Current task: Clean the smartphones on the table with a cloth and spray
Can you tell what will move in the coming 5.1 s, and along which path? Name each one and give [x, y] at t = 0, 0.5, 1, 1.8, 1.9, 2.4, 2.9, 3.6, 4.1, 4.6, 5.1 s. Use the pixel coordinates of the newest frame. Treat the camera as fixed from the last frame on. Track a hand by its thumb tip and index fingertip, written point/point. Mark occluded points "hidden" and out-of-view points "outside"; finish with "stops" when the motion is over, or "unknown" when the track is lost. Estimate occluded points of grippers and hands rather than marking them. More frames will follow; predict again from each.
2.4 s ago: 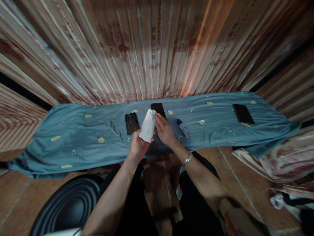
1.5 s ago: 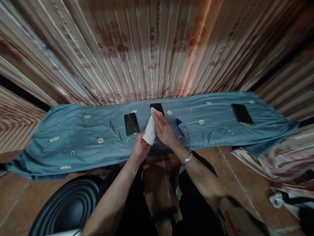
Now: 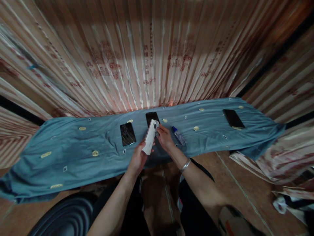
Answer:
white smartphone: [150, 137] [150, 136] [152, 136] [152, 151] [153, 151] [154, 153] [155, 153] [144, 146] [145, 144] [145, 140] [143, 138]
small pale cleaning cloth: [157, 127] [154, 132] [156, 134] hidden hidden hidden hidden hidden hidden [155, 139] [152, 142]
right hand: [155, 127]/[153, 126] [153, 131]/[152, 131] [152, 133]/[152, 133] [150, 145]/[149, 143] [151, 145]/[150, 143] [152, 147]/[151, 145] [153, 147]/[151, 145] [152, 150]/[151, 149] [151, 149]/[151, 147] [154, 143]/[154, 140] [154, 145]/[148, 140]

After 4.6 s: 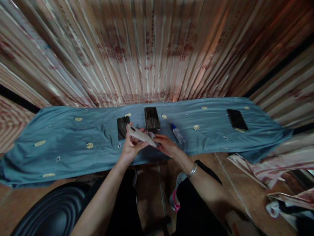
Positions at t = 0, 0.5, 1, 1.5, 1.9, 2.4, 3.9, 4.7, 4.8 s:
white smartphone: [141, 136] [139, 133] [142, 134] [152, 140] [136, 133] [147, 140] [150, 142] [129, 137] [127, 137]
small pale cleaning cloth: [152, 136] [148, 138] [148, 140] [148, 130] [143, 140] [149, 132] [147, 126] [139, 141] [138, 142]
left hand: [149, 143]/[132, 123] [147, 139]/[132, 123] [142, 134]/[145, 135] [153, 141]/[154, 136] [138, 135]/[139, 130] [147, 140]/[149, 135] [151, 143]/[151, 133] [132, 137]/[129, 132] [129, 137]/[127, 133]
right hand: [151, 140]/[150, 136] [150, 142]/[144, 136] [150, 143]/[141, 133] [152, 138]/[145, 125] [148, 145]/[139, 134] [151, 138]/[145, 128] [150, 132]/[144, 122] [143, 145]/[132, 139] [142, 146]/[132, 140]

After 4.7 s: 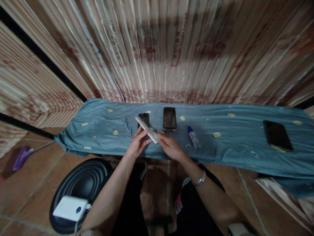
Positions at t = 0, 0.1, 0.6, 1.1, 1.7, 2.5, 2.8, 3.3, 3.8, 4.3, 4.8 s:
white smartphone: [147, 130] [145, 130] [141, 128] [142, 128] [150, 127] [151, 127] [155, 130] [156, 133] [154, 134] [157, 137] [157, 137]
small pale cleaning cloth: [155, 135] [154, 136] [149, 132] [154, 131] [157, 135] [161, 133] [165, 129] [165, 124] [154, 128] [160, 125] [159, 121]
left hand: [149, 131]/[148, 126] [147, 130]/[145, 126] [145, 128]/[142, 129] [140, 124]/[142, 127] [153, 130]/[148, 124] [147, 125]/[152, 128] [150, 128]/[154, 130] [152, 130]/[155, 130] [149, 129]/[156, 129] [152, 133]/[160, 133] [152, 132]/[161, 130]
right hand: [158, 140]/[149, 132] [157, 140]/[149, 133] [152, 140]/[145, 131] [156, 137]/[152, 129] [157, 139]/[153, 129] [158, 134]/[155, 131] [162, 130]/[160, 125] [166, 129]/[163, 120] [155, 136]/[153, 128] [163, 132]/[159, 122] [162, 130]/[157, 120]

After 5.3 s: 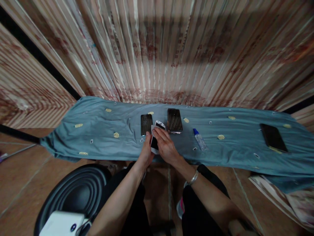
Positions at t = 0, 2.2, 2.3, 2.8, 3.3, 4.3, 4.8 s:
white smartphone: [156, 138] [158, 141] [159, 142] [162, 141] [161, 139] [149, 131] [151, 130]
small pale cleaning cloth: [153, 130] [156, 127] [157, 126] [162, 123] [169, 127] [156, 147] [158, 145]
left hand: [148, 131]/[158, 130] [153, 134]/[159, 131] [155, 135]/[161, 133] [159, 136]/[164, 135] [157, 134]/[162, 132] [143, 127]/[148, 129] [148, 127]/[151, 123]
right hand: [159, 140]/[151, 131] [160, 137]/[154, 126] [162, 136]/[155, 125] [167, 132]/[160, 121] [169, 129]/[166, 123] [154, 143]/[152, 142] [156, 142]/[153, 142]

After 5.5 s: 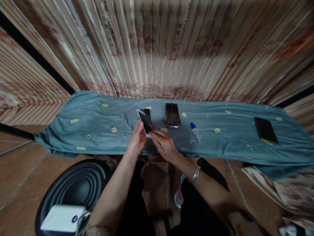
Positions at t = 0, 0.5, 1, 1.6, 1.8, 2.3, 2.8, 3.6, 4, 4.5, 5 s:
white smartphone: [145, 123] [148, 125] [145, 124] [151, 127] [154, 130] [163, 137] [164, 134] [161, 129] [156, 127] [158, 125] [168, 130]
small pale cleaning cloth: [150, 135] [148, 136] [154, 133] [145, 136] [149, 132] [161, 122] [168, 121] [168, 135] [160, 149] [166, 133] [162, 132]
left hand: [144, 121]/[145, 121] [147, 123]/[150, 125] [141, 122]/[147, 120] [143, 126]/[154, 129] [146, 128]/[153, 130] [162, 132]/[165, 127] [162, 131]/[165, 127] [155, 126]/[160, 125] [149, 125]/[155, 123] [148, 119]/[161, 121] [158, 124]/[169, 128]
right hand: [153, 138]/[146, 134] [150, 140]/[144, 134] [156, 138]/[150, 133] [150, 144]/[143, 138] [153, 140]/[145, 132] [165, 128]/[158, 119] [170, 123]/[165, 117] [167, 131]/[167, 133] [160, 141]/[159, 143] [169, 140]/[163, 130] [167, 139]/[161, 127]

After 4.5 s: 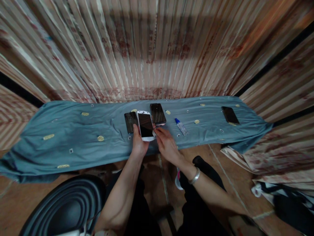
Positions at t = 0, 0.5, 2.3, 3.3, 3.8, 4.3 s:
white smartphone: [146, 126] [156, 129] hidden [168, 130] [161, 127] [153, 124]
small pale cleaning cloth: [154, 132] [151, 132] hidden [175, 122] [167, 129] [162, 139]
left hand: [135, 122]/[148, 121] [146, 125]/[156, 126] unknown
right hand: [158, 137]/[151, 130] [157, 137]/[149, 127] [171, 125]/[165, 116] [174, 120]/[171, 119] [166, 125]/[165, 126] [159, 133]/[158, 135]

